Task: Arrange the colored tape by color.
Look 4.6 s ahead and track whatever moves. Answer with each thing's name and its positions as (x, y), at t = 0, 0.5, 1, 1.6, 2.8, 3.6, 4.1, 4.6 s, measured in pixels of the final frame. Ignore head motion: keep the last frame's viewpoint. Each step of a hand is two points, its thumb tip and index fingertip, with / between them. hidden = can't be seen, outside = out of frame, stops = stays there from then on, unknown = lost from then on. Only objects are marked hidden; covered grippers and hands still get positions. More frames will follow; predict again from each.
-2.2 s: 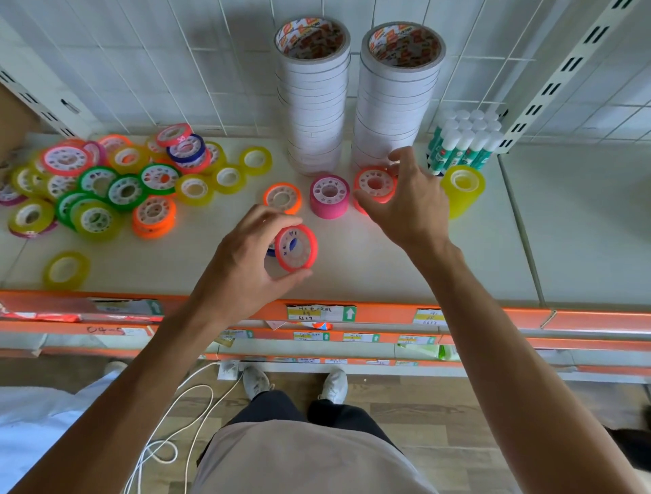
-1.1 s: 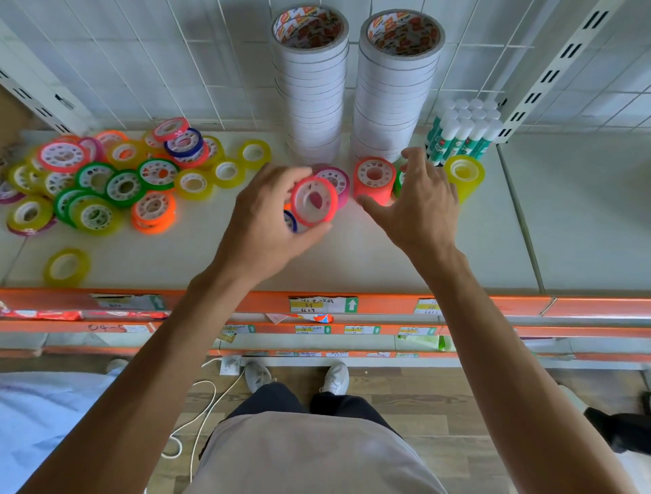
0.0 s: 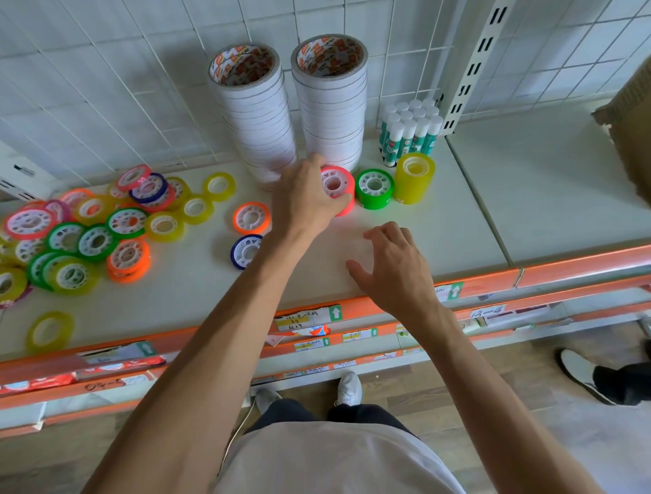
yellow tape roll: (72, 276) (72, 276) (72, 276) (72, 276) (72, 276) (72, 276) (74, 292) (88, 278)
yellow tape roll: (9, 283) (9, 283) (9, 283) (9, 283) outside (35, 307) stops
left hand: (349, 192)/(323, 170) (350, 188)/(323, 166) (353, 194)/(323, 170) (265, 296)/(257, 263) (11, 268)/outside (4, 294)/(22, 275) (23, 297)/(22, 281) (8, 296)/outside
right hand: (348, 260)/(367, 236) (348, 261)/(367, 235) (348, 263)/(367, 237) (300, 277)/(310, 237) (55, 318)/(66, 279) (65, 309)/(69, 275) (51, 299)/(54, 283) (83, 301)/(81, 256)

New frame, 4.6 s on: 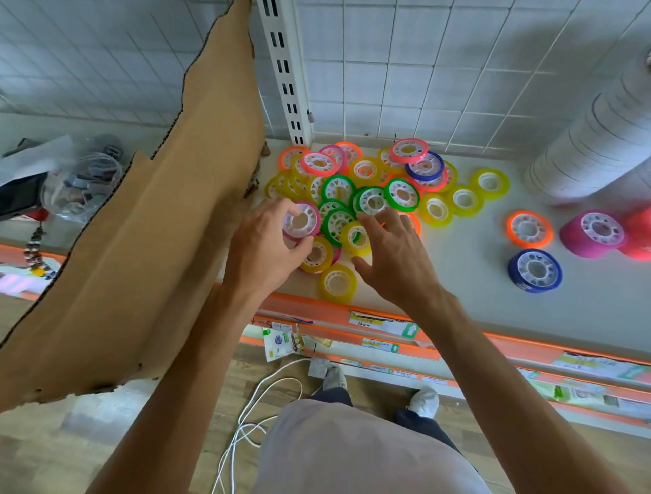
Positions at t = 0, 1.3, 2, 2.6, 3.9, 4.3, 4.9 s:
magenta tape roll: (301, 220) (637, 283) outside outside outside (630, 266) (628, 226)
yellow tape roll: (356, 238) outside outside outside outside stops
left hand: (308, 237)/(296, 215) (596, 301)/(612, 255) outside outside outside (639, 289)/(618, 249) outside/(617, 209)
right hand: (352, 260)/(360, 217) (636, 326)/outside outside outside outside (648, 321)/outside (647, 305)/outside

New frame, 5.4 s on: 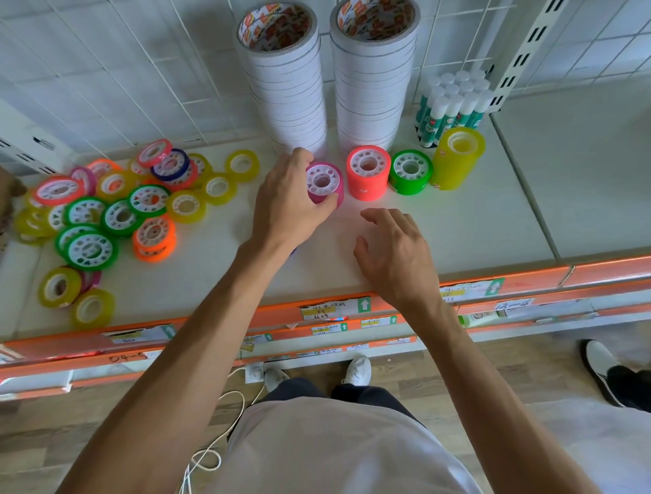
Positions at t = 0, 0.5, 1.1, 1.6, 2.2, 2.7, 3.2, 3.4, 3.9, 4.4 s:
yellow tape roll: (186, 206) (186, 206) (186, 206) (186, 206) (182, 220) (187, 256) (309, 221) (422, 182) (473, 133) (469, 138)
green tape roll: (148, 200) (148, 200) (148, 200) (148, 200) (148, 200) (152, 198) (221, 216) (297, 199) (388, 178) (395, 175)
left hand: (337, 193)/(312, 166) (338, 193)/(312, 167) (312, 216)/(297, 183) (186, 268)/(179, 239) (123, 245)/(111, 214) (160, 215)/(138, 190) (231, 239)/(213, 195) (308, 225)/(283, 179) (409, 197)/(377, 161) (415, 193)/(382, 158)
right hand: (363, 238)/(366, 217) (363, 238)/(366, 217) (355, 242)/(357, 213) (220, 251)/(217, 226) (175, 231)/(190, 225) (179, 273)/(193, 244) (296, 242)/(319, 197) (408, 203)/(435, 159) (459, 150)/(479, 108) (453, 154)/(473, 113)

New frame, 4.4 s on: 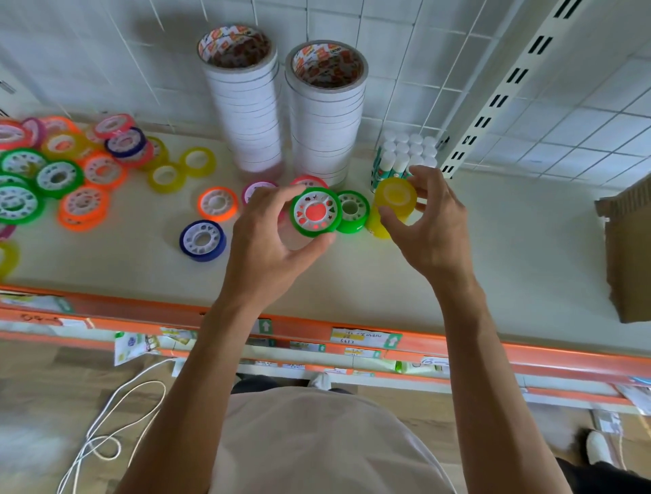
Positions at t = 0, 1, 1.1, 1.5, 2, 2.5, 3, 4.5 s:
green tape roll: (315, 211) (323, 224) (323, 224) (349, 211) (355, 216) (354, 220) (342, 247) (352, 187)
left hand: (329, 233)/(307, 192) (336, 246)/(312, 202) (336, 245)/(313, 201) (358, 239)/(342, 193) (366, 244)/(351, 194) (365, 249)/(347, 196) (350, 274)/(339, 225) (308, 247)/(309, 210)
right hand: (381, 206)/(409, 175) (375, 219)/(410, 176) (377, 231)/(402, 172) (402, 228)/(380, 180) (400, 230)/(382, 180) (400, 233)/(380, 171) (357, 271)/(350, 222) (350, 212)/(357, 176)

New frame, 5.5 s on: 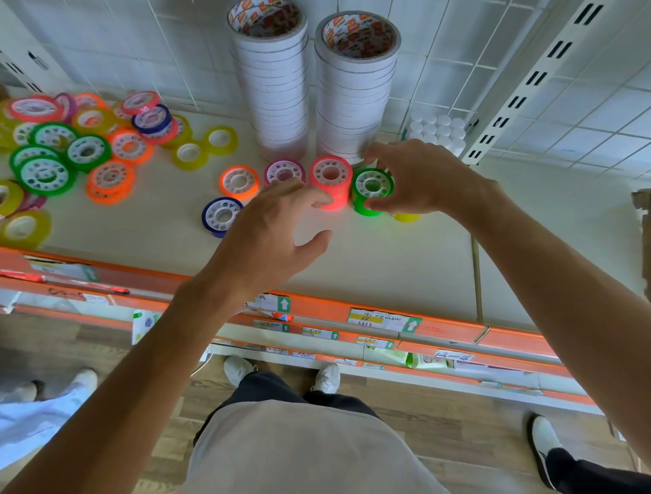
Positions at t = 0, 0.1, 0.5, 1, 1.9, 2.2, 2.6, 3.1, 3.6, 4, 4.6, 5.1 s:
green tape roll: (87, 150) (87, 150) (87, 150) (87, 150) (87, 150) (87, 150) (95, 153) (59, 172) (159, 207) (163, 210) (171, 214) (173, 213)
orange tape roll: (110, 176) (110, 176) (110, 176) (110, 176) (110, 176) (110, 176) (105, 176) (114, 179) (210, 206) (226, 169) (236, 178) (235, 180)
left hand: (326, 228)/(328, 203) (327, 229)/(329, 205) (323, 232)/(324, 208) (309, 236)/(312, 211) (88, 224)/(102, 195) (63, 181)/(61, 149) (91, 173)/(94, 130) (66, 196)/(54, 147) (159, 229)/(159, 183) (164, 229)/(160, 191) (175, 233)/(166, 195) (176, 233)/(167, 197)
right hand: (367, 206)/(366, 161) (367, 208)/(367, 162) (363, 211)/(372, 173) (355, 207)/(378, 159) (130, 210)/(149, 182) (88, 190)/(102, 155) (85, 190)/(101, 166) (93, 196)/(113, 169) (185, 225)/(213, 187) (216, 186)/(222, 145) (244, 193)/(221, 154) (247, 193)/(220, 162)

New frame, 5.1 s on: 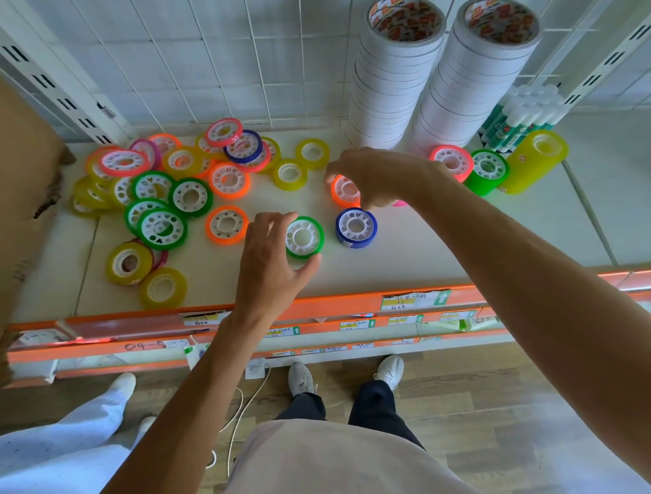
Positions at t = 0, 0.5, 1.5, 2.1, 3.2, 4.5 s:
green tape roll: (303, 236) (304, 236) (305, 237) (376, 233) (505, 146) (494, 161)
left hand: (312, 255)/(294, 221) (314, 256)/(294, 221) (314, 256)/(295, 222) (375, 260)/(372, 201) (460, 217)/(459, 177) (454, 233)/(444, 204)
right hand: (368, 200)/(328, 175) (367, 199)/(327, 177) (372, 203)/(326, 175) (393, 256)/(384, 225) (510, 173)/(501, 130) (489, 192)/(486, 143)

